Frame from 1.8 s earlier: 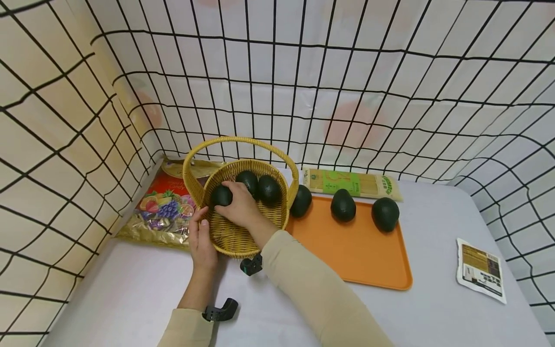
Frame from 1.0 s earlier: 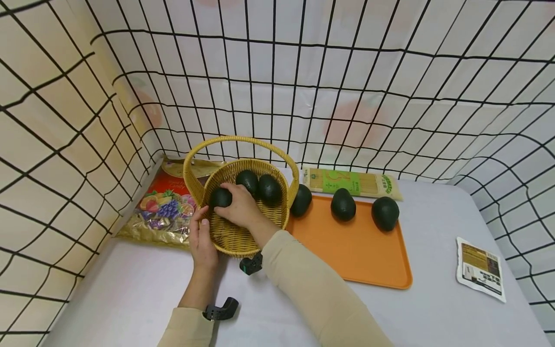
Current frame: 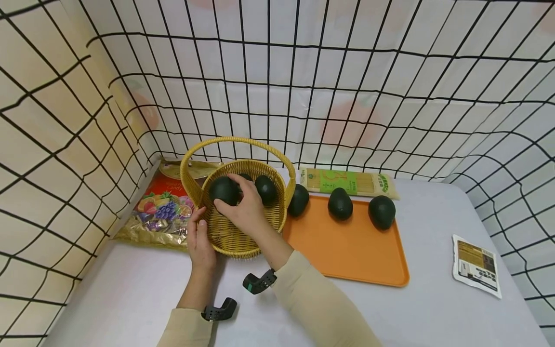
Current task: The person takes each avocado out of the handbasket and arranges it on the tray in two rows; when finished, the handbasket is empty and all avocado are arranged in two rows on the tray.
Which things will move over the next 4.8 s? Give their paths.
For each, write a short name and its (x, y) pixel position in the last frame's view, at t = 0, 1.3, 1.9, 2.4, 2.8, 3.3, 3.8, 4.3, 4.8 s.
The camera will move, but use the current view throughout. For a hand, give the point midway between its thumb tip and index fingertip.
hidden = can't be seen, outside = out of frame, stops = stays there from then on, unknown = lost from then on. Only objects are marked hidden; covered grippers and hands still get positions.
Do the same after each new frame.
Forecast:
dark green avocado: (225, 192) (266, 216) (292, 224) (301, 230) (296, 239) (293, 246) stops
right hand: (226, 187) (267, 213) (294, 221) (303, 224) (298, 232) (295, 237) (296, 236) (298, 232) (289, 221)

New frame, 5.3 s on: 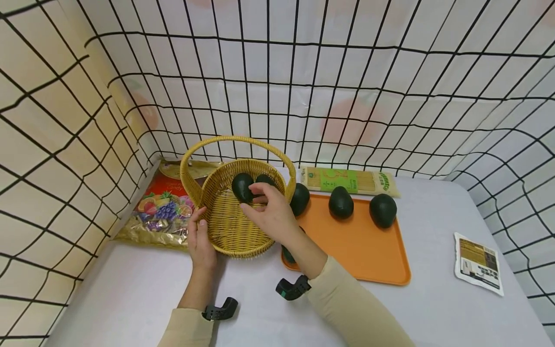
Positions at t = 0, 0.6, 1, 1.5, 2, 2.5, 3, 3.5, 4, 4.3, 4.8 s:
dark green avocado: (243, 187) (242, 184) (242, 183) (229, 192) (224, 195) (221, 205) (221, 204) (220, 198) (220, 200) (225, 199) (240, 207)
right hand: (249, 197) (239, 177) (240, 179) (234, 187) (226, 193) (221, 203) (221, 202) (222, 193) (221, 193) (226, 193) (242, 199)

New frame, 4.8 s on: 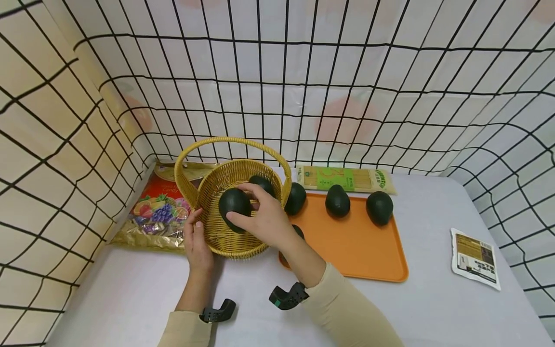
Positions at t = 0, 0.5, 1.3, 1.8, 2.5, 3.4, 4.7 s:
dark green avocado: (235, 208) (265, 218) (320, 231) (336, 242) (337, 247) stops
right hand: (238, 200) (271, 211) (322, 223) (336, 232) (339, 236) (344, 226) (248, 192)

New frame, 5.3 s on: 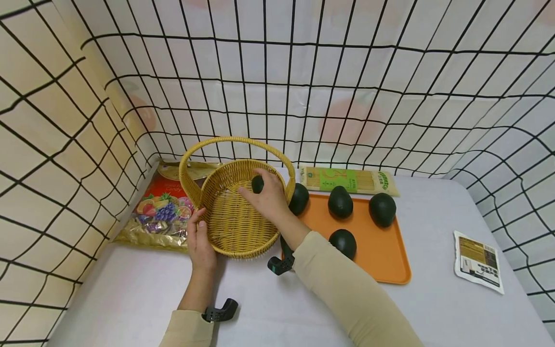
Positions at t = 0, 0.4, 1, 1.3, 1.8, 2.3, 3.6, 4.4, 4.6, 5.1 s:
dark green avocado: (263, 187) (254, 191) (248, 194) (244, 194) (242, 191) (241, 191) (303, 215) (361, 221) (370, 226) (387, 245)
right hand: (251, 178) (252, 186) (250, 193) (246, 194) (244, 191) (242, 190) (306, 215) (364, 218) (373, 221) (388, 239)

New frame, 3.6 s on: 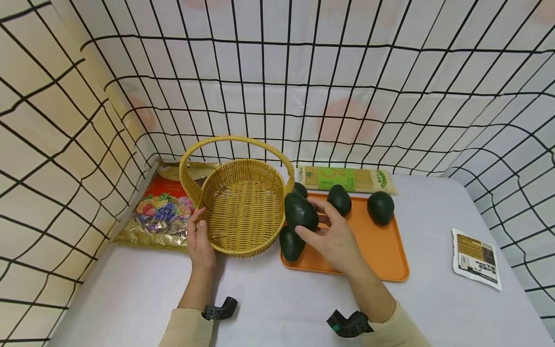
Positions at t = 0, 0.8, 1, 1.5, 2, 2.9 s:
dark green avocado: (301, 213) (360, 219) (369, 224) (385, 243) (390, 251) (394, 252)
right hand: (304, 214) (362, 216) (371, 219) (386, 237) (390, 246) (394, 246)

